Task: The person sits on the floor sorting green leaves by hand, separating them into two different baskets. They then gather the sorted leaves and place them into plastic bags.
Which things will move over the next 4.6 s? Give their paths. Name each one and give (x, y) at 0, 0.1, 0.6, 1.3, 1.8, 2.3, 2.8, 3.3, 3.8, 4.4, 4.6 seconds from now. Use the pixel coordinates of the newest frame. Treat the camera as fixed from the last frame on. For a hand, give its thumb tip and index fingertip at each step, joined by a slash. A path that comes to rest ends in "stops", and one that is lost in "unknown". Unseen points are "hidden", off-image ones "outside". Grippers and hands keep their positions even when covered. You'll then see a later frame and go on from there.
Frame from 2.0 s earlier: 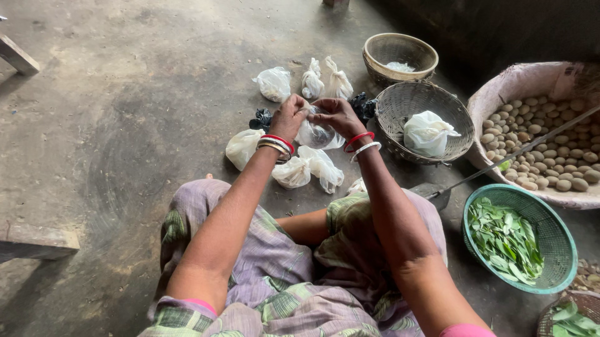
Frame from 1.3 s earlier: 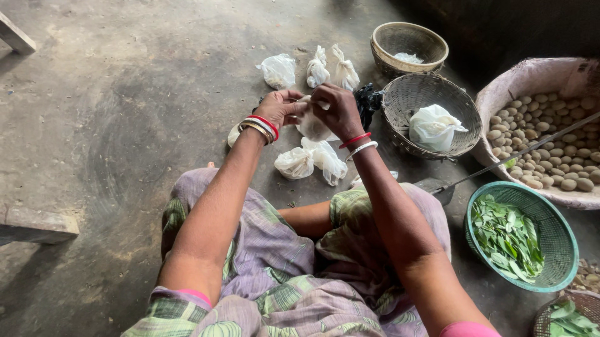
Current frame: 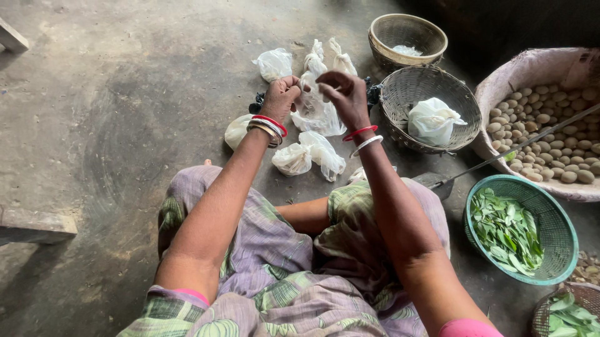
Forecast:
small clear plastic pouch with brown contents: (307, 101) (307, 102) (306, 111) (301, 112) (311, 127) (313, 121) (309, 118) (300, 122) (305, 125) (304, 107) (305, 110)
left hand: (300, 90)/(308, 90) (300, 90)/(303, 92) (299, 87)/(297, 95) (286, 92)/(288, 92) (308, 111)/(308, 111) (303, 99)/(305, 98) (304, 94)/(304, 95) (298, 93)/(296, 95) (301, 104)/(300, 97) (291, 92)/(294, 89) (298, 93)/(300, 89)
right hand: (322, 86)/(316, 80) (312, 88)/(312, 84) (306, 102)/(307, 98) (306, 112)/(308, 109) (317, 104)/(313, 105) (309, 102)/(306, 94) (307, 103)/(306, 88) (309, 107)/(308, 98) (307, 107)/(309, 101) (310, 92)/(309, 81) (306, 89)/(307, 89)

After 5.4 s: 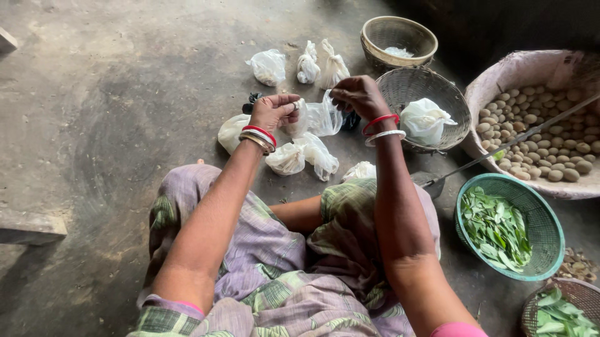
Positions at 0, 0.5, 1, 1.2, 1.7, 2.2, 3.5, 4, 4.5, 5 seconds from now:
small clear plastic pouch with brown contents: (296, 120) (302, 114) (301, 112) (301, 113) (310, 113) (352, 126) hidden hidden hidden (381, 142)
thin translucent white plastic bag: (322, 117) (322, 117) (322, 117) (322, 117) (322, 117) (322, 117) (336, 132) (328, 134) (307, 134) (310, 135)
left hand: (292, 105)/(296, 98) (289, 100)/(291, 98) (292, 102)/(286, 94) (291, 104)/(286, 94) (303, 106)/(300, 98) (321, 115)/(317, 105) (319, 97)/(321, 92) (316, 135)/(323, 73) (284, 116)/(284, 117) (283, 104)/(285, 120)
right hand: (335, 91)/(333, 94) (303, 105)/(301, 96) (310, 99)/(304, 94) (310, 98)/(304, 91) (314, 95)/(314, 91) (362, 110)/(358, 105) (335, 89)/(327, 85) (341, 105)/(328, 101) (323, 114)/(324, 106) (318, 98)/(319, 94)

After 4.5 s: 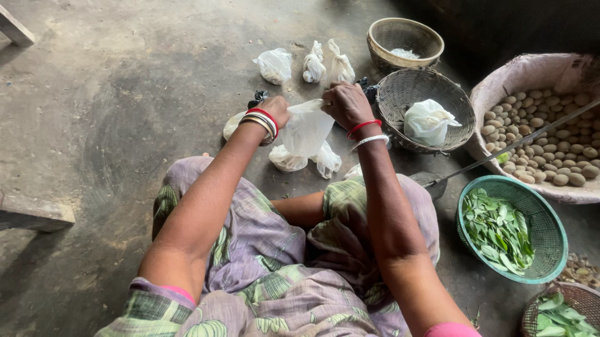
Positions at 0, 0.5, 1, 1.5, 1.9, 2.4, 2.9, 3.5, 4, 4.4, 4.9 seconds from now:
thin translucent white plastic bag: (307, 128) (309, 129) (299, 117) (297, 132) (306, 135) (309, 131) (314, 105) (314, 105) (314, 105) hidden hidden
left hand: (285, 110)/(285, 112) (283, 98)/(285, 114) (274, 87)/(280, 93) (301, 111)/(306, 119) (303, 106)/(305, 115) (296, 91)/(291, 88) (282, 84)/(286, 77) (321, 93)/(305, 63) (314, 97)/(304, 68) (314, 96)/(301, 69) (312, 94)/(297, 68)
right hand: (323, 108)/(325, 100) (319, 93)/(320, 88) (314, 98)/(309, 96) (297, 113)/(295, 112) (311, 100)/(306, 85) (304, 102)/(305, 98) (334, 97)/(343, 81) (320, 98)/(332, 79) (318, 95)/(331, 79) stops

